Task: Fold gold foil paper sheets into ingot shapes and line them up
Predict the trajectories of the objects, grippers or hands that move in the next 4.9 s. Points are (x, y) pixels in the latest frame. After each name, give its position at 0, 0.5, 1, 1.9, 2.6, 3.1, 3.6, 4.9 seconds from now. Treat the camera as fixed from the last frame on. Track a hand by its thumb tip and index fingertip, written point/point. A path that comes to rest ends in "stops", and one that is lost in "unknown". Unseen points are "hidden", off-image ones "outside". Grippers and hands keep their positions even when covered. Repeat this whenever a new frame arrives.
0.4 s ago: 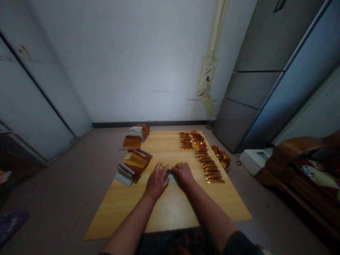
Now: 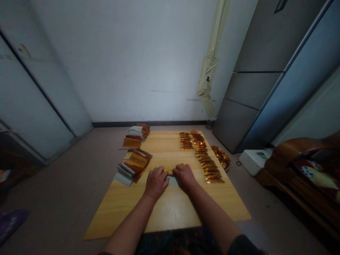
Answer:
right hand: (175, 174)/(173, 174) (178, 171)/(174, 167) (176, 175)/(175, 175) (178, 181)/(175, 180) (177, 180)/(173, 177) (176, 177)/(173, 177) (178, 180)/(174, 178) (176, 173)/(176, 177)

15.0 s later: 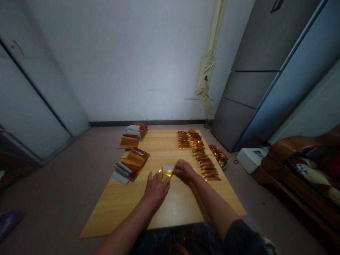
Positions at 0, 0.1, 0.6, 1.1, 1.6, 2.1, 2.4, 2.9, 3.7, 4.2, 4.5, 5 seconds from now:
left hand: (167, 185)/(170, 177) (167, 185)/(170, 177) (167, 184)/(170, 176) (167, 185)/(170, 176) (168, 185)/(170, 176) (168, 185)/(170, 176) (167, 180)/(167, 178) (163, 176)/(167, 169) (165, 177)/(167, 174) (165, 179)/(165, 179) stops
right hand: (174, 172)/(174, 172) (174, 171)/(174, 171) (173, 169)/(174, 169) (174, 170)/(174, 169) (175, 170)/(174, 169) (176, 170)/(174, 168) (175, 171)/(172, 173) (171, 185)/(170, 188) (168, 179)/(167, 181) (173, 179)/(168, 181) (169, 180)/(167, 182) (169, 178)/(169, 178)

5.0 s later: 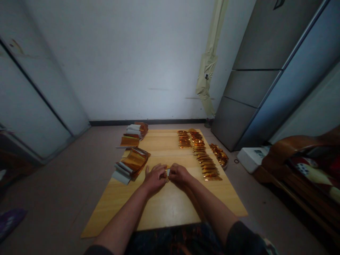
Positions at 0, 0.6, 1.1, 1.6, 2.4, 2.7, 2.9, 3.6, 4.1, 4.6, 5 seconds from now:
left hand: (166, 179)/(165, 179) (167, 179)/(167, 178) (166, 179)/(165, 179) (166, 179)/(165, 179) (162, 179)/(168, 172) (168, 176)/(168, 171) (167, 176)/(166, 173) (163, 175)/(168, 172) (167, 173)/(167, 172) (167, 174)/(168, 172) (163, 169)/(165, 167)
right hand: (170, 177)/(170, 177) (169, 176)/(170, 176) (174, 174)/(171, 174) (176, 174)/(172, 174) (171, 181)/(172, 181) (171, 180)/(172, 181) (170, 178)/(171, 180) (175, 175)/(174, 177) (171, 178)/(173, 176) (175, 174)/(175, 175) (177, 170)/(176, 172)

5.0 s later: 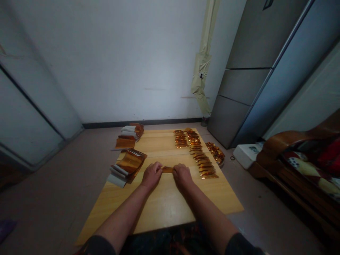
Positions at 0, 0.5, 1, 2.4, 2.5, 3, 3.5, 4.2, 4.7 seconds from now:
left hand: (160, 169)/(162, 168) (161, 168)/(162, 169) (161, 169)/(163, 170) (162, 169)/(163, 170) (162, 169)/(163, 171) (164, 173)/(164, 174) stops
right hand: (174, 170)/(173, 172) (174, 168)/(174, 169) (174, 167)/(175, 169) (175, 168)/(175, 169) (176, 168)/(176, 169) (173, 169)/(171, 170) (166, 169)/(171, 166) (177, 167)/(175, 167) (176, 167)/(174, 168)

